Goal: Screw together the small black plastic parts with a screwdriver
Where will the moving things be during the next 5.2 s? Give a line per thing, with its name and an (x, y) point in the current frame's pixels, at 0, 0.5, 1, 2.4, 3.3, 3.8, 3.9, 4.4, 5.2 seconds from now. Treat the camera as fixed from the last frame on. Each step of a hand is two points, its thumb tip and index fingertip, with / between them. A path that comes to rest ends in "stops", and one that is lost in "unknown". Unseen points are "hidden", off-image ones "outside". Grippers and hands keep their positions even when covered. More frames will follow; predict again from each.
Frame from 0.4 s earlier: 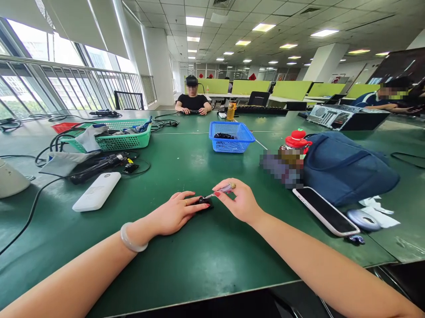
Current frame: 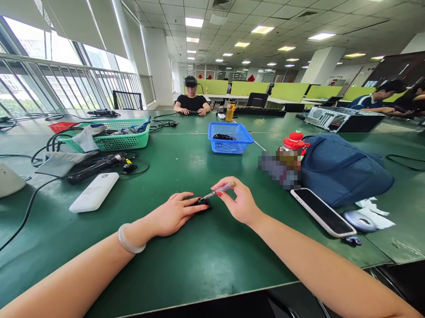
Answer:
right hand: (220, 189)/(217, 188) (214, 197)/(213, 195) (220, 190)/(221, 186) (220, 190)/(215, 181) (227, 188)/(221, 182) (225, 191)/(218, 184) (224, 191)/(218, 184) (218, 192)/(216, 185) (226, 189)/(218, 177)

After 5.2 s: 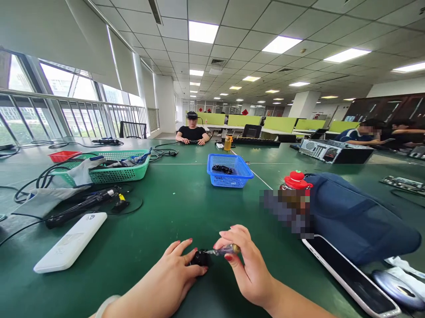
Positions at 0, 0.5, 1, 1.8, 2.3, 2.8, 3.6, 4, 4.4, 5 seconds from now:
clear-handled screwdriver: (222, 250) (222, 253) (219, 252) (220, 252) (221, 253) (219, 245) (224, 249) (213, 256) (214, 248) (216, 250)
small black plastic part: (201, 258) (200, 258) (199, 251) (200, 250) (199, 245) (197, 241) stops
left hand: (193, 276)/(208, 272) (191, 277)/(208, 273) (186, 274)/(204, 263) (189, 275)/(205, 261) (189, 272)/(205, 256) (189, 273)/(203, 248) stops
right hand: (229, 250)/(220, 238) (224, 257)/(219, 246) (224, 254)/(219, 252) (223, 255)/(216, 250) (216, 262)/(220, 255) (220, 257)/(216, 248) (222, 277)/(216, 272) (218, 266)/(215, 267) (216, 261)/(216, 256) (219, 263)/(217, 261)

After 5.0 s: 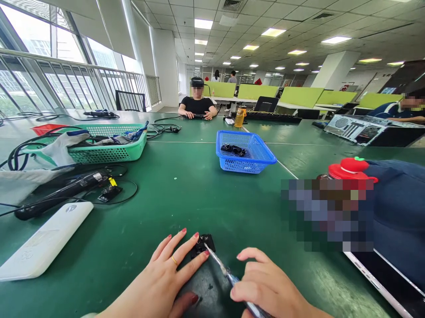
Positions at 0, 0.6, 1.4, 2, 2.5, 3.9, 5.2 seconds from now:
right hand: (239, 307)/(233, 299) (231, 308)/(233, 305) (244, 308)/(242, 309) (222, 317)/(232, 308) outside/(230, 302) outside/(228, 295) outside/(232, 286)

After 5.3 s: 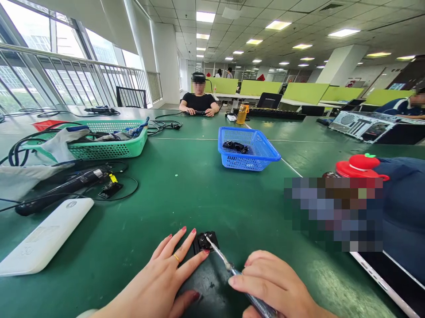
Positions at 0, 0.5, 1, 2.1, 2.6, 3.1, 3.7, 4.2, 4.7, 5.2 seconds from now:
clear-handled screwdriver: (236, 275) (238, 270) (236, 273) (229, 274) (235, 275) (239, 281) (240, 277) (244, 277) (246, 272) (252, 264)
small black plastic part: (206, 241) (206, 242) (207, 242) (208, 242) (209, 244) (209, 245) (210, 245) (210, 245) (211, 246) (212, 248)
left hand: (191, 288)/(209, 252) (191, 286)/(210, 253) (191, 288)/(211, 254) (192, 287)/(211, 255) (200, 291)/(213, 256) (200, 292)/(212, 257) unknown
right hand: outside/(235, 284) (244, 300)/(232, 278) (244, 310)/(232, 282) (242, 295)/(228, 295) (246, 292)/(233, 290) (246, 301)/(239, 296) (246, 292)/(240, 292) (243, 287)/(247, 286) (245, 283)/(253, 280) (259, 271)/(257, 268)

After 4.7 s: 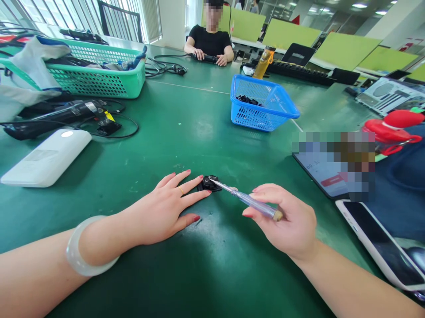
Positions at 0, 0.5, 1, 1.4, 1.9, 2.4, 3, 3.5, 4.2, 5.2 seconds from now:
clear-handled screwdriver: (246, 198) (253, 193) (256, 196) (260, 206) (256, 205) (250, 214) (247, 215) (251, 209) (257, 208) (260, 205)
right hand: (244, 205)/(252, 204) (259, 198)/(257, 196) (264, 206)/(262, 202) (264, 218)/(265, 210) (257, 213)/(261, 207) (252, 222)/(256, 221) (251, 223)/(250, 220) (254, 214)/(253, 210) (269, 216)/(268, 214) (266, 209)/(268, 207)

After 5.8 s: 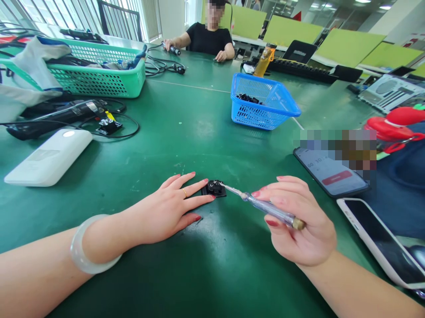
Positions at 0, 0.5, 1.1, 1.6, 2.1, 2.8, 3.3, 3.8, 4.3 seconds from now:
clear-handled screwdriver: (260, 204) (259, 202) (262, 196) (238, 199) (229, 214) (177, 241) (167, 267) (162, 261) (156, 268)
small black plastic part: (214, 188) (214, 188) (212, 186) (198, 192) (192, 191) (191, 185) stops
left hand: (199, 215)/(214, 198) (198, 216)/(214, 198) (197, 215)/(211, 198) (202, 206)/(207, 178) (198, 198)/(194, 190) (184, 187)/(198, 177) stops
right hand: (266, 211)/(267, 206) (265, 211)/(264, 207) (267, 202)/(266, 194) (244, 204)/(238, 195) (229, 221)/(221, 209) (192, 262)/(171, 258) (197, 275)/(176, 280) (198, 266)/(175, 265) (192, 292)/(167, 280)

